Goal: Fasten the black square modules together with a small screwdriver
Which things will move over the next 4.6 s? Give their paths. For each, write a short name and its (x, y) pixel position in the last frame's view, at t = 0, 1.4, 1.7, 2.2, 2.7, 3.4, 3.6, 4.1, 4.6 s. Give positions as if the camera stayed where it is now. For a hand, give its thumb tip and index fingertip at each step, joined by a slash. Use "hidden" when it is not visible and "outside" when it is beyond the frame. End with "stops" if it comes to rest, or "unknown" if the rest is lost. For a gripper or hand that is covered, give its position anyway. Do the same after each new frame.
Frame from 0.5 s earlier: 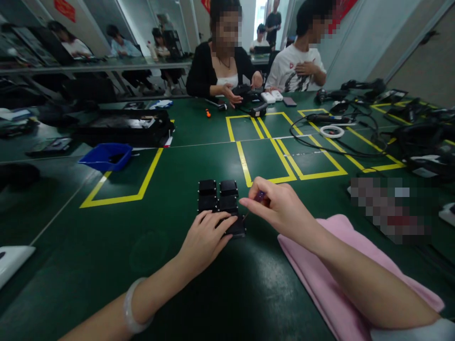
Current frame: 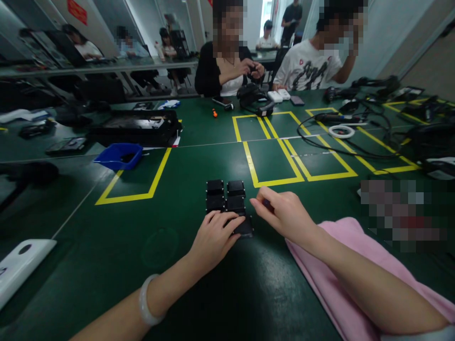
small screwdriver: (264, 204) (266, 211) (265, 212) (263, 211) (258, 214) (257, 215) (257, 214) (262, 216) (257, 215)
right hand: (253, 202)/(261, 209) (253, 210)/(262, 215) (253, 211)/(262, 216) (253, 211)/(260, 215) (254, 217)/(258, 214) stops

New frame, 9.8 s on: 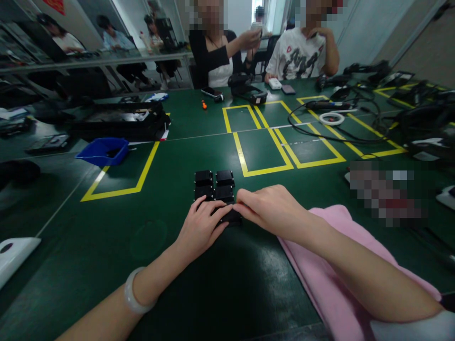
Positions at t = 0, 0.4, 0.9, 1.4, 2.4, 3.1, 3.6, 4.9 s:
right hand: (234, 206)/(243, 205) (236, 204)/(242, 204) (239, 203)/(242, 203) (238, 205)/(243, 203) (238, 208)/(242, 207) (244, 206)/(241, 201) (243, 206)/(242, 203) (231, 200)/(239, 211)

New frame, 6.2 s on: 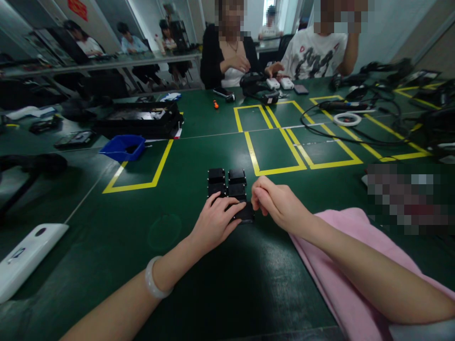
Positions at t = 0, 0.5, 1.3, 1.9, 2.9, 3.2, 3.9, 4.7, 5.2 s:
right hand: (252, 191)/(254, 201) (254, 192)/(251, 188) (256, 195)/(254, 194) (252, 197)/(255, 195) (256, 197)/(256, 195) (254, 201)/(260, 199) (258, 201)/(255, 198) (257, 202)/(255, 199) (253, 202)/(255, 199)

